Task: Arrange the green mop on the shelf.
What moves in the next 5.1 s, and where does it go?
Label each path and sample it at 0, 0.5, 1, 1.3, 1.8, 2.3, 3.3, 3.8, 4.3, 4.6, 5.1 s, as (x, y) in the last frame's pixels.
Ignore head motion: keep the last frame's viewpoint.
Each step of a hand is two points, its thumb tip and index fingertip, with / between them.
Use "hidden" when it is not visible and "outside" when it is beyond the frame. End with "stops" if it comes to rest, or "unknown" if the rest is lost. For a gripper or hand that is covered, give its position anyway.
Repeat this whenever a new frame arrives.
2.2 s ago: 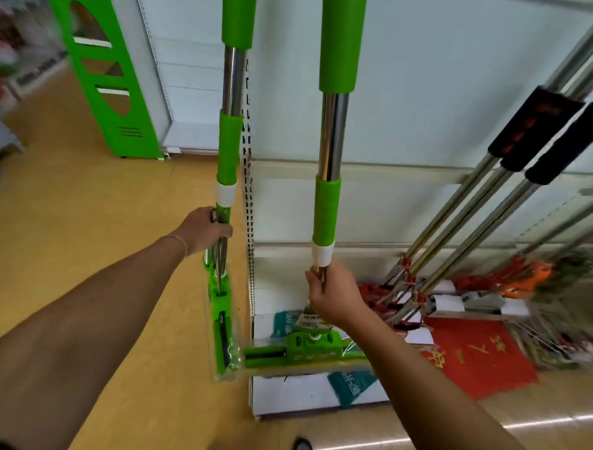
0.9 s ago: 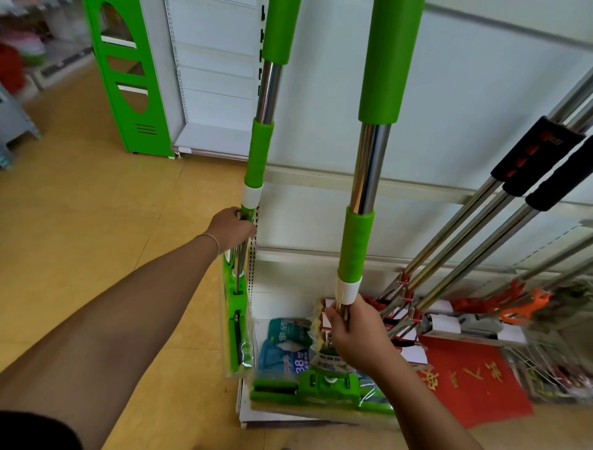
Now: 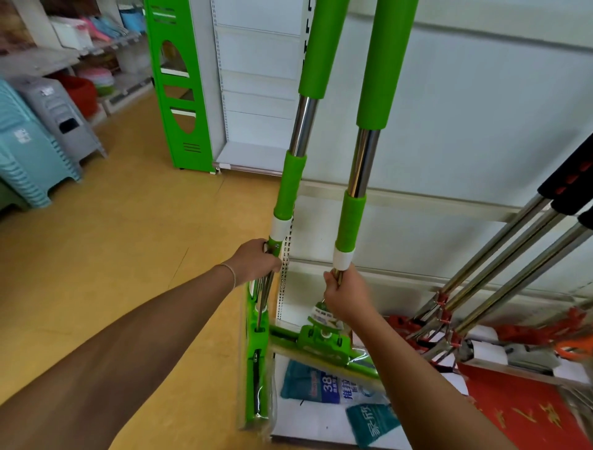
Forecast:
green sponge mop with steel handle: (289, 186) (285, 189) (287, 180) (291, 184) (300, 184) (300, 179) (293, 179) (297, 173) (291, 171) (285, 166) (322, 180)
green sponge mop with steel handle: (350, 221) (340, 202) (338, 195) (341, 197) (357, 201) (358, 201) (355, 216) (372, 253) (384, 275) (379, 269) (359, 252)
left hand: (279, 267)/(273, 263) (279, 262)/(276, 253) (298, 205)/(290, 203) (314, 154)/(301, 155) (344, 49)/(333, 51) (352, 24)/(340, 33) (279, 259)/(284, 233) (274, 253)/(276, 230) (271, 255)/(270, 235) (270, 250)/(264, 229) (313, 266)/(303, 243)
right hand: (326, 272)/(331, 275) (318, 246)/(325, 249) (320, 219)/(328, 220) (326, 173)/(335, 180) (349, 104)/(358, 120) (347, 104)/(358, 106) (324, 285)/(329, 287) (322, 334)/(329, 335) (338, 361)/(345, 368) (336, 377)/(344, 385) (312, 354)/(319, 361)

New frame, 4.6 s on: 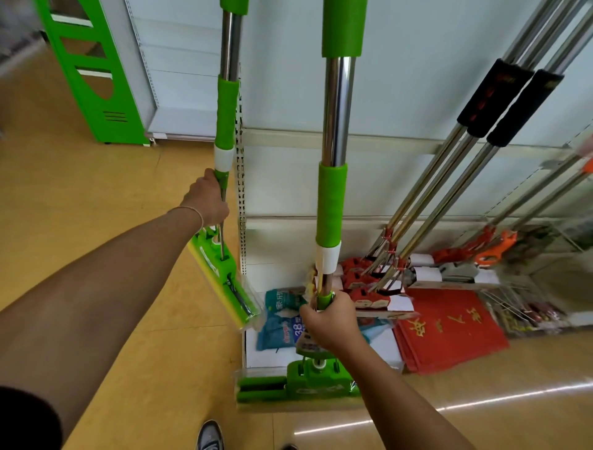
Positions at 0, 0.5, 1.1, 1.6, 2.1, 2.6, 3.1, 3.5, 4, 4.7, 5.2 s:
green sponge mop with steel handle: (226, 114) (267, 127) (278, 129) (271, 121) (277, 117) (264, 110) (257, 106) (258, 106) (258, 107) (258, 110) (255, 104)
green sponge mop with steel handle: (331, 206) (311, 192) (307, 193) (300, 190) (292, 186) (280, 164) (268, 145) (269, 143) (270, 143) (270, 143) (266, 139)
left hand: (224, 205)/(214, 185) (269, 215)/(257, 195) (275, 213)/(272, 191) (278, 189)/(270, 177) (276, 191)/(271, 186) (255, 176)/(261, 159) (276, 164)/(266, 164) (274, 162)/(263, 161) (275, 163)/(264, 159) (270, 189)/(264, 191) (274, 173)/(266, 161)
right hand: (303, 307)/(311, 312) (279, 291)/(286, 296) (271, 276)/(276, 281) (276, 263)/(284, 265) (268, 257)/(274, 259) (255, 235)/(260, 235) (246, 214)/(250, 213) (245, 221)/(267, 222) (247, 228)/(263, 228) (258, 232)/(275, 220) (265, 194)/(268, 167)

